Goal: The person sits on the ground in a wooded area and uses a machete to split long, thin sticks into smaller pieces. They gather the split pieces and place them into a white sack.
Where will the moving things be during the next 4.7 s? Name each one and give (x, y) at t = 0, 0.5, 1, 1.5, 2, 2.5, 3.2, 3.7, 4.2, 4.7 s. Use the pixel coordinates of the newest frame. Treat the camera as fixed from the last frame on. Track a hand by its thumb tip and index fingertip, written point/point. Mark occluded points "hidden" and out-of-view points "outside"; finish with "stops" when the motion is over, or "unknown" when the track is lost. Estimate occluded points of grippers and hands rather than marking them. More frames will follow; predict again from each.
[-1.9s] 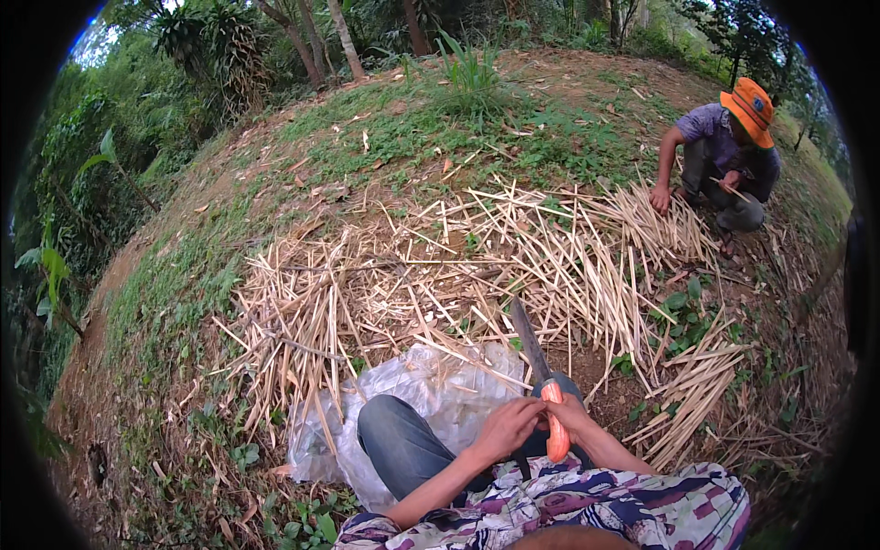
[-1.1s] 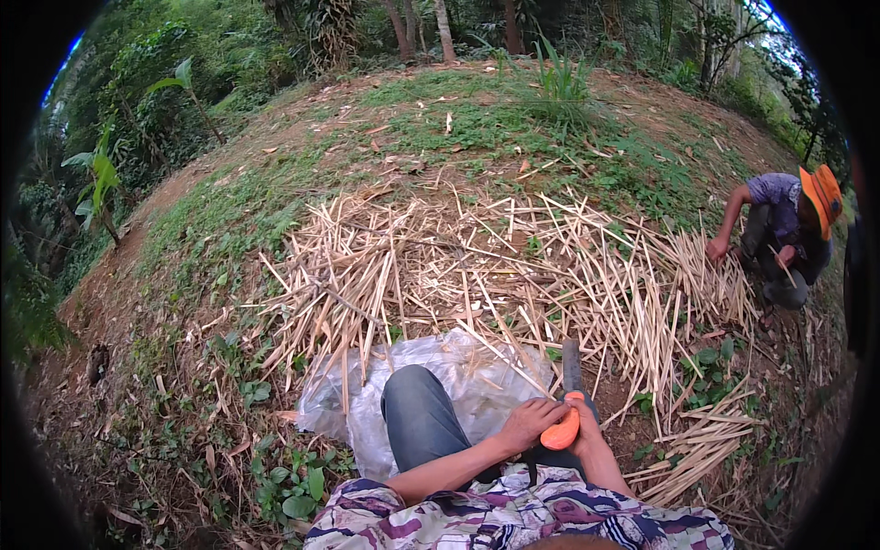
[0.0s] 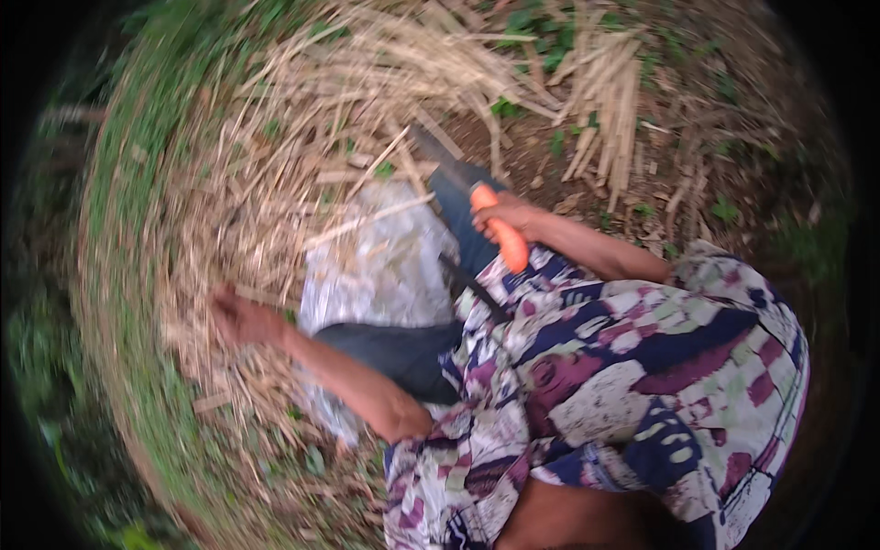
machete with orange handle: (465, 183) (349, 233) (299, 250) (326, 212) (342, 200) (359, 201) (274, 219) (298, 217) (304, 196) (329, 189)
thin split bamboo stick: (242, 269) (253, 282) (251, 262) (239, 250) (235, 251) (229, 258) (234, 223) (228, 224) (242, 189) (241, 182)
left hand: (224, 279)/(225, 274) (239, 282)/(243, 280) (245, 270)/(250, 269) (230, 262)/(238, 261) (236, 258)/(242, 258) (217, 264)/(225, 265) (227, 225)/(231, 228) (217, 227)/(224, 233) (226, 190)/(232, 198) (217, 183)/(225, 189)
right hand: (480, 221)/(480, 216) (403, 247)/(395, 227) (374, 247)/(365, 229) (371, 234)/(369, 231) (388, 221)/(376, 211) (390, 221)/(396, 213) (336, 244)/(332, 227) (360, 232)/(355, 219) (365, 223)/(364, 212) (379, 211)/(379, 205)

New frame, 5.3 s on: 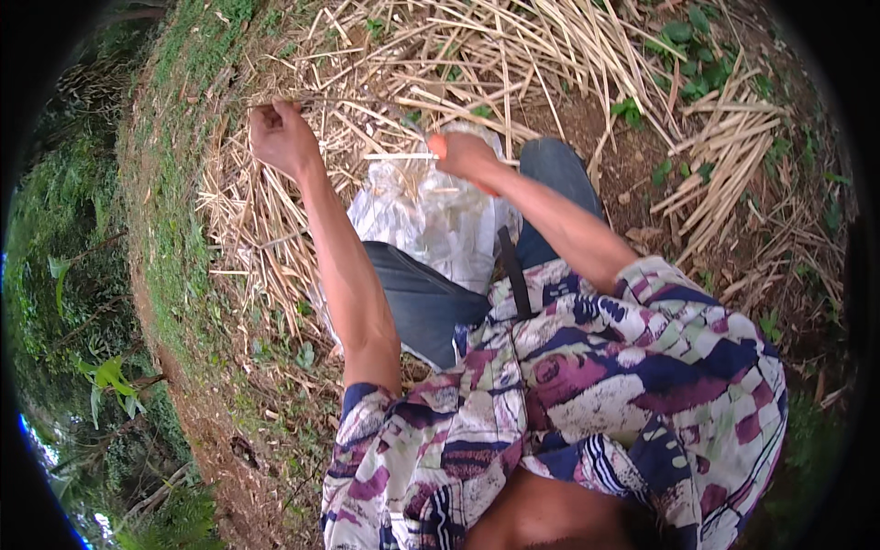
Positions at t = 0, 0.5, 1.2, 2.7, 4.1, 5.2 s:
machete with orange handle: (410, 129) (445, 131) (403, 161) (427, 227) stops
thin split bamboo stick: (300, 103) (290, 144) (293, 165) (354, 272) (356, 260) (376, 271)
left hand: (281, 95)/(289, 102) (259, 143)/(265, 145) (270, 174)/(275, 173) (293, 304)/(297, 295) (353, 232)/(354, 242) (351, 288)/(389, 280)
right hand: (450, 162)/(453, 154) (445, 150)/(454, 150) (447, 183)/(446, 166) (426, 236)/(420, 225) (379, 191)/(389, 184) (395, 260)/(414, 256)

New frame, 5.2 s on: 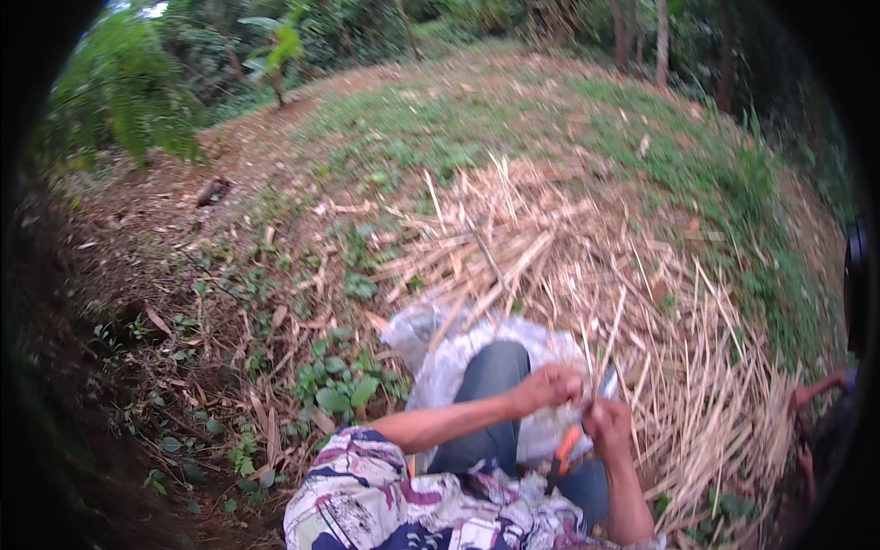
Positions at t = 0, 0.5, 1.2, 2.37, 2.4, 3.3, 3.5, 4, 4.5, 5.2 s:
machete with orange handle: (588, 412) (588, 412) (588, 412) (595, 403) (599, 402) (642, 494) (639, 495) (650, 478) (670, 373) (561, 294)
thin split bamboo stick: (575, 396) (553, 389) (538, 439) hidden hidden hidden hidden hidden hidden hidden
long pale bamboo strip: hidden hidden hidden hidden hidden (618, 431) (620, 432) (626, 400) (566, 374) (550, 331)
left hand: (573, 386)/(565, 406) (559, 390)/(542, 397) (557, 389)/(568, 393) (558, 420)/(565, 408) (559, 418)/(566, 406) (597, 441)/(602, 435) (595, 446)/(596, 440) (610, 405)/(607, 404) (530, 314)/(535, 313) (493, 350)/(495, 349)
right hand: (593, 410)/(581, 417) (602, 412)/(600, 411) (596, 353)/(598, 346) (570, 420)/(567, 423) (573, 421)/(569, 423) (611, 508)/(604, 516) (608, 509)/(601, 516) (613, 497)/(608, 505) (660, 463)/(685, 440) (609, 397)/(608, 332)

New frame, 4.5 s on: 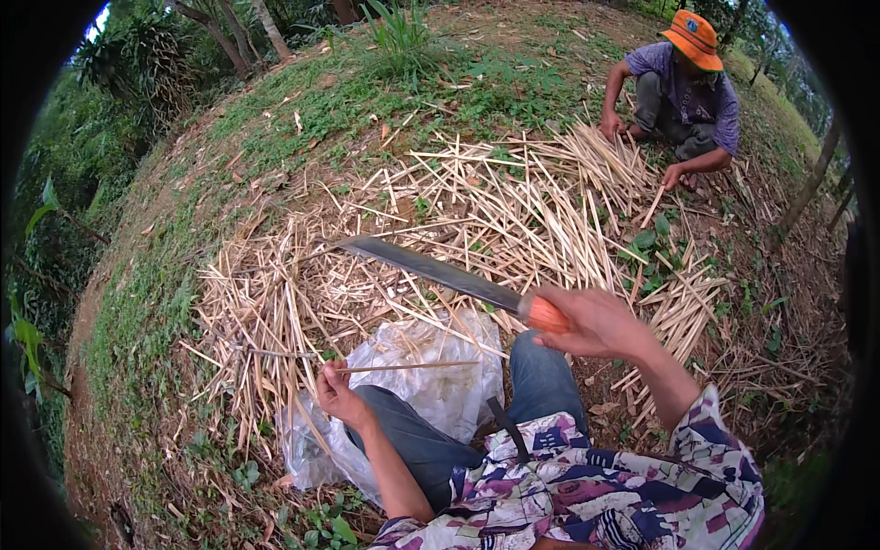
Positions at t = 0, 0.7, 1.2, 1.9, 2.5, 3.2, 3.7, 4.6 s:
machete with orange handle: (461, 282) (238, 460) (294, 348) (520, 295) (377, 330) (387, 336) (406, 314) (448, 346)
long pale bamboo strip: (404, 366) (351, 363) (308, 360) (358, 314) (342, 319) hidden hidden hidden
left hand: (327, 369)/(331, 361) (346, 416)/(347, 411) (330, 406)/(328, 404) (318, 312)/(312, 306) (330, 322)/(327, 316) (332, 326)/(326, 321) (332, 303)/(326, 298) (303, 310)/(294, 316)
right hand: (543, 344)/(540, 302) (369, 472)/(294, 442) (415, 371)/(362, 314) (520, 347)/(523, 321) (407, 371)/(416, 350) (410, 372)/(412, 351) (425, 351)/(426, 337) (454, 372)/(458, 368)

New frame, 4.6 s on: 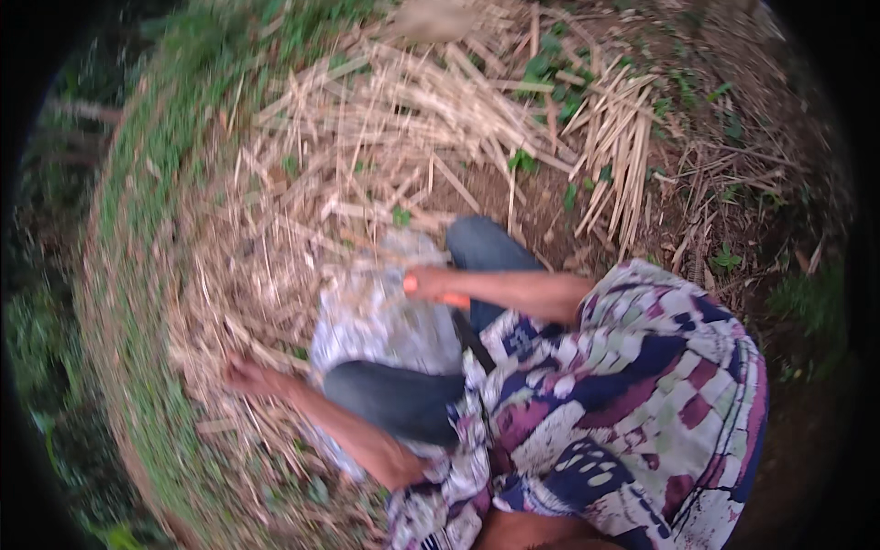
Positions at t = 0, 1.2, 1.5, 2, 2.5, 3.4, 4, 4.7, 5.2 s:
machete with orange handle: (385, 280) (358, 286) (374, 267) (374, 270) (373, 272) (384, 293) (372, 294) (357, 324) (354, 307)
long pale bamboo strip: hidden (281, 330) (266, 320) (269, 349) (272, 376) (330, 381) (327, 371) (323, 331) (320, 306)
left hand: (233, 353)/(233, 359) (249, 353)/(260, 343) (241, 339)/(255, 331) (235, 348)/(244, 335) (252, 402)/(262, 385) (334, 484)/(329, 477) (334, 429)/(337, 425) (354, 405)/(371, 419) (352, 382)/(371, 397)
right hand: (408, 299)/(410, 292) (401, 294)/(395, 281) (407, 282)/(400, 268) (409, 283)/(404, 271) (422, 279)/(417, 264) (436, 305)/(429, 283) (427, 293)/(420, 275) (405, 295)/(395, 286) (398, 273)/(382, 266)

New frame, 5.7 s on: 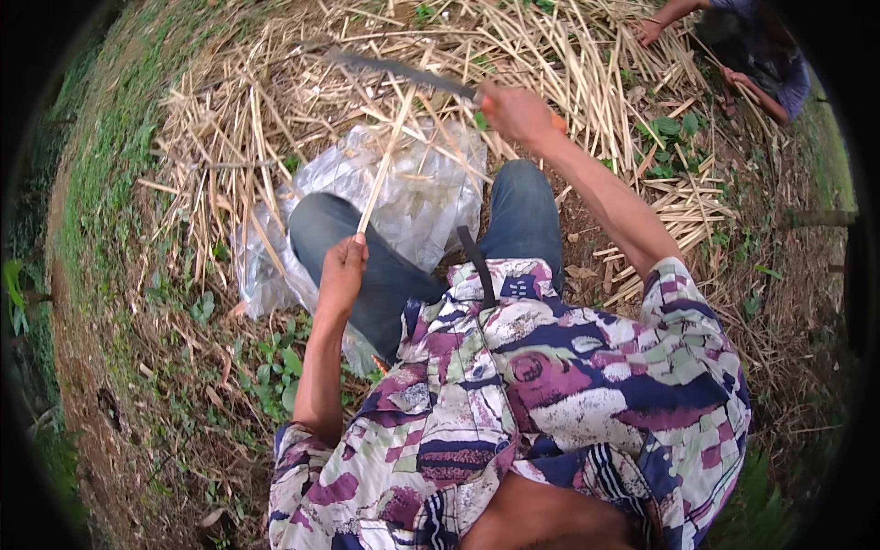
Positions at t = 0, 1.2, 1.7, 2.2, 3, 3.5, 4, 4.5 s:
machete with orange handle: (440, 84) (469, 108) (468, 175) (467, 183) (467, 198) stops
long pale bamboo strip: (388, 155) (345, 210) (390, 159) (435, 114) (632, 203) hidden hidden hidden
narrow bamboo strip: hidden hidden hidden hidden hidden (654, 172) (661, 189) (658, 171)
left hand: (357, 232)/(360, 257) (325, 276)/(320, 287) (344, 206)/(358, 203) (453, 157)/(463, 150) (449, 215)/(446, 196) (435, 238)/(436, 220) (438, 233)/(440, 215) (511, 208)/(519, 190)
right hand: (485, 105)/(486, 99) (500, 130)/(501, 120) (474, 205)/(469, 186) (463, 222)/(459, 222) (626, 213)/(636, 207) (668, 230)/(680, 234) (663, 230)/(659, 228) (632, 214)/(629, 218)

